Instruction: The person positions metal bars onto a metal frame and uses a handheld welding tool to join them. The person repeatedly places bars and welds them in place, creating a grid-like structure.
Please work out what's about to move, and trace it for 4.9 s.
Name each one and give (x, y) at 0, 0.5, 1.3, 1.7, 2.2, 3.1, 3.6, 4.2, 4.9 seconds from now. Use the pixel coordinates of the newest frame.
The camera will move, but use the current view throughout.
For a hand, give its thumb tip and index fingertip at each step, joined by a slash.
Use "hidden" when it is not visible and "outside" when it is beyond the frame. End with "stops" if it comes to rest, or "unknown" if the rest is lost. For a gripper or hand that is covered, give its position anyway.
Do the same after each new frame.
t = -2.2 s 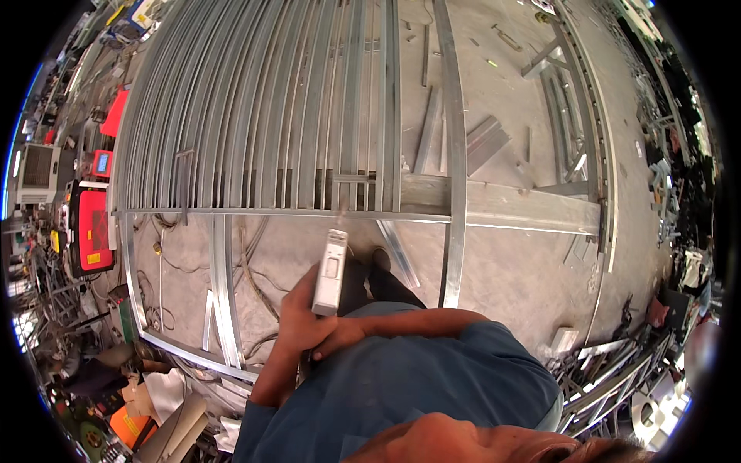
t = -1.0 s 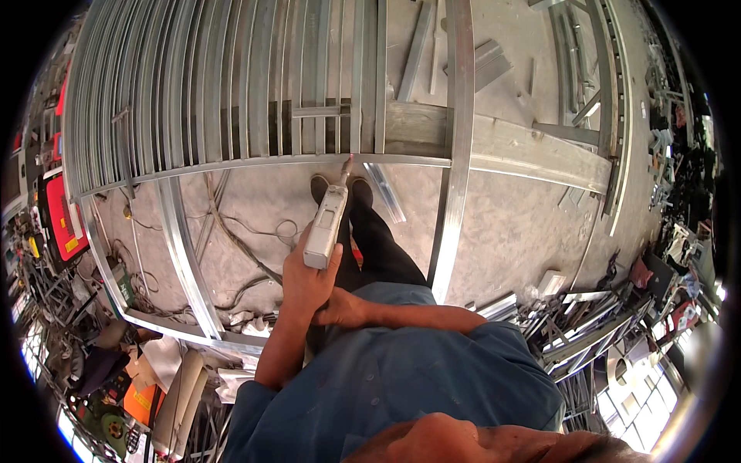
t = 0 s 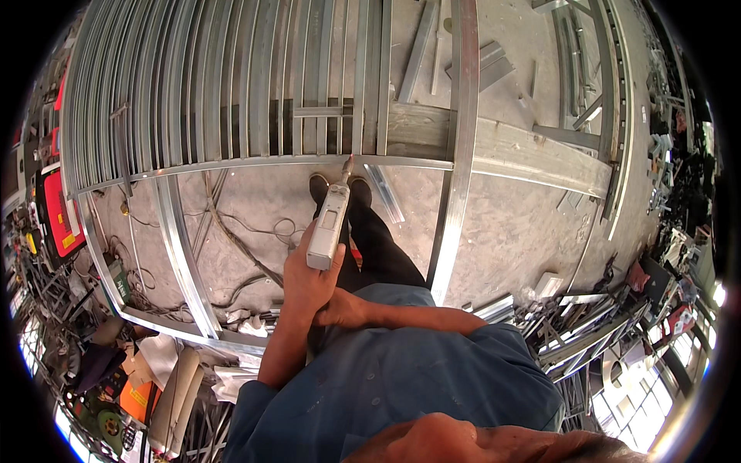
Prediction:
silver handheld welding gun: (329, 226) (329, 226) (330, 226) (331, 227) (343, 239) (360, 223) stops
left hand: (341, 248)/(325, 222) (341, 246)/(325, 221) (344, 247)/(326, 223) (344, 247)/(328, 222) (353, 263)/(334, 234) (374, 246)/(354, 215) stops
right hand: (311, 321)/(302, 310) (311, 320)/(303, 309) (313, 321)/(304, 309) (313, 320)/(304, 309) (320, 331)/(306, 312) (327, 316)/(317, 299) (327, 315)/(318, 301) stops

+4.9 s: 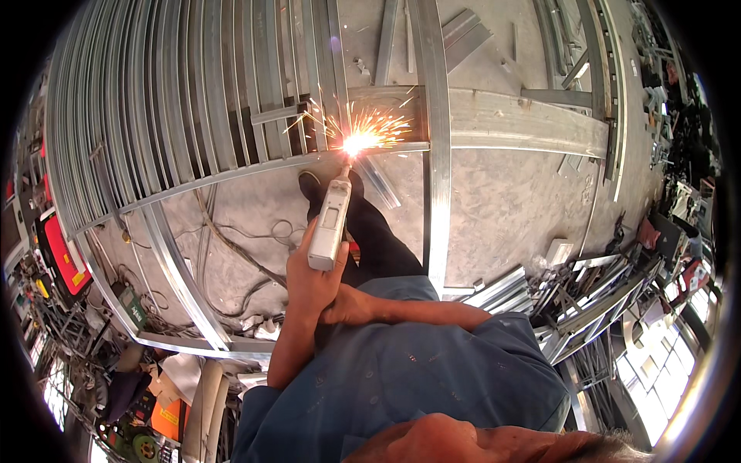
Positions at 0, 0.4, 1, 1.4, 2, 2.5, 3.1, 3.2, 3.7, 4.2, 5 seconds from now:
silver handheld welding gun: (331, 223) (330, 224) (330, 224) (330, 236) (336, 234) (336, 239) (234, 259) (221, 265) (91, 236) (104, 146) (111, 148)
left hand: (346, 246)/(327, 218) (344, 248)/(324, 220) (345, 247)/(327, 220) (342, 260)/(323, 232) (350, 257)/(328, 224) (348, 267)/(322, 231) (258, 280)/(241, 275) (245, 281)/(234, 282) (115, 242)/(88, 238) (120, 142)/(108, 141) (57, 227)/(46, 228)
right hand: (318, 320)/(309, 309) (318, 320)/(308, 309) (318, 320)/(308, 308) (319, 331)/(306, 316) (321, 327)/(308, 308) (321, 332)/(309, 314) (389, 202)/(391, 190) (433, 167)/(447, 151) (426, 182)/(446, 171) (447, 151)/(467, 148) (234, 42)/outside

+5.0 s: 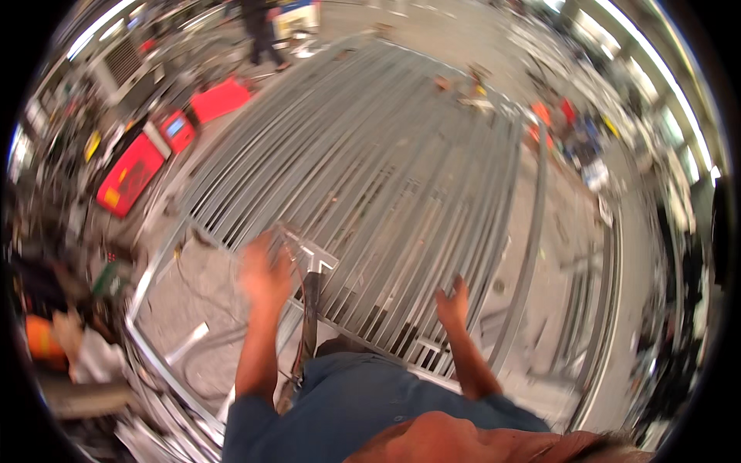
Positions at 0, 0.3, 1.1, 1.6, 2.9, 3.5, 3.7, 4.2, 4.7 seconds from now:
bunch of long galvanized metal bars: hidden hidden (188, 121) (232, 127) (224, 115) (248, 125) (267, 147) (250, 186) (341, 238)
left hand: (275, 263)/(264, 246) (173, 323)/(148, 307) (130, 242)/(117, 231) (188, 208)/(175, 200) (176, 205)/(169, 188) (198, 248)/(184, 230) (217, 300)/(199, 280) (227, 362)/(212, 351) (266, 373)/(251, 352)
right hand: (438, 292)/(457, 275) (362, 248)/(376, 223) (283, 233)/(281, 213) (308, 192)/(325, 175) (297, 197)/(319, 176) (287, 189)/(308, 178) (270, 158)/(276, 167) (248, 226)/(248, 226) (302, 289)/(302, 283)

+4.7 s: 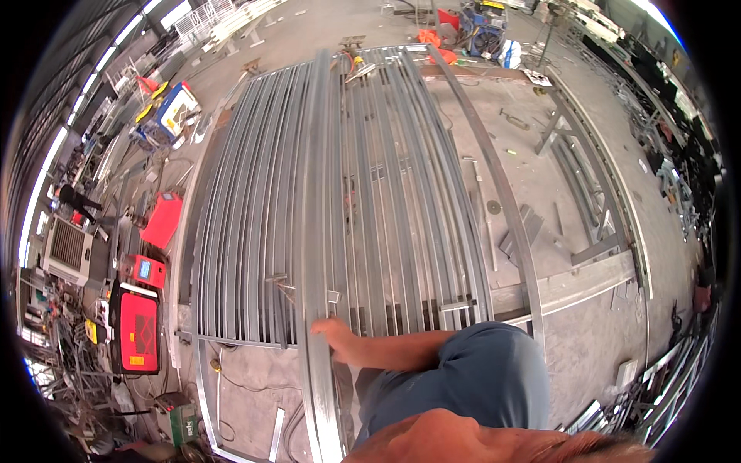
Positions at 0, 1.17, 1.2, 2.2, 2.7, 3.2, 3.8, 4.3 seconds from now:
bunch of long galvanized metal bars: (315, 272) (447, 191) (446, 189) (496, 189) (491, 183) (494, 230) (490, 249) (487, 246)
left hand: (331, 417)/(308, 408) (436, 391)/(405, 379) (439, 385)/(409, 373) (521, 325)/(504, 315) (510, 306)/(498, 301) (504, 311)/(492, 310) (509, 295)/(492, 278) (512, 284)/(495, 264)
right hand: (314, 333)/(313, 328) (433, 201)/(429, 204) (433, 199)/(430, 202) (516, 289)/(513, 285) (505, 274)/(510, 265) (499, 279)/(506, 268) (547, 292)/(549, 290) (546, 336)/(538, 345)

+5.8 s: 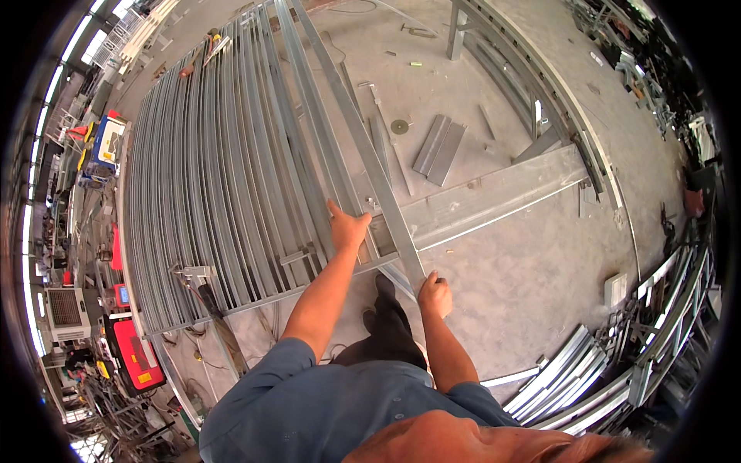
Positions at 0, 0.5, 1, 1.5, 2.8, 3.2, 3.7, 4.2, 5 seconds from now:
silver handheld welding gun: (198, 274) (198, 274) (198, 274) (198, 274) (199, 273) (197, 279) (262, 313) (352, 248) (406, 237)
bunch of long galvanized metal bars: (318, 127) (321, 132) (312, 114) (333, 147) (339, 160) stops
left hand: (364, 216)/(323, 201) (369, 217)/(328, 202) (374, 211)/(332, 200) (372, 211)/(342, 192) (222, 305)/(204, 307) (219, 321)/(206, 316) (279, 391)/(270, 370) (351, 351)/(338, 320) (392, 302)/(384, 285)
right hand: (433, 272)/(435, 283) (435, 271)/(436, 283) (434, 273)/(436, 284) (434, 274)/(435, 285) (445, 274)/(446, 283) (437, 275)/(438, 284) (434, 272)/(434, 281) (348, 353)/(344, 334) (383, 315)/(395, 292)

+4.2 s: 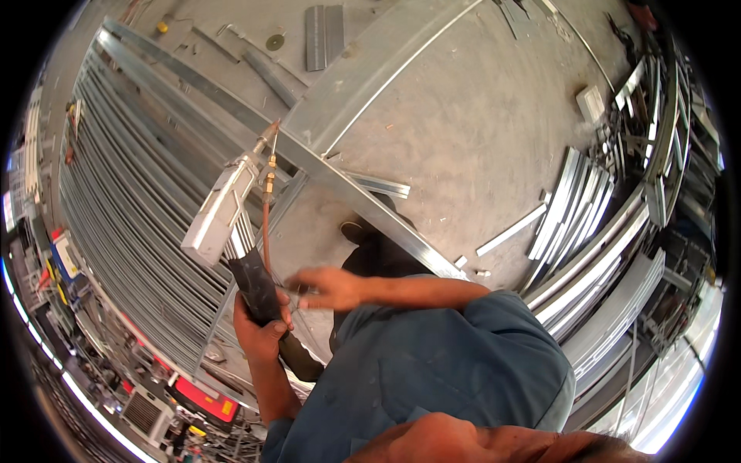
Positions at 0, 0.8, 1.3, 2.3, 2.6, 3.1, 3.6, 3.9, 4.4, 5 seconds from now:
silver handheld welding gun: (222, 211) (309, 137) (317, 154) (314, 154) (298, 208) (269, 299) (245, 300) (244, 300) (245, 294) (167, 284)
left hand: (282, 316)/(262, 286) (325, 224)/(309, 210) (331, 242)/(310, 225) (348, 233)/(333, 211) (352, 281)/(336, 252) (338, 337)/(307, 320) (311, 324)/(291, 310) (311, 324)/(289, 307) (310, 319)/(287, 303) (208, 289)/(203, 275)
right hand: (303, 305)/(295, 284) (324, 242)/(326, 210) (333, 244)/(329, 198) (355, 230)/(344, 201) (348, 263)/(339, 234) (322, 338)/(305, 315) (299, 325)/(288, 302) (299, 322)/(288, 299) (300, 316)/(288, 295) (245, 87)/(257, 72)

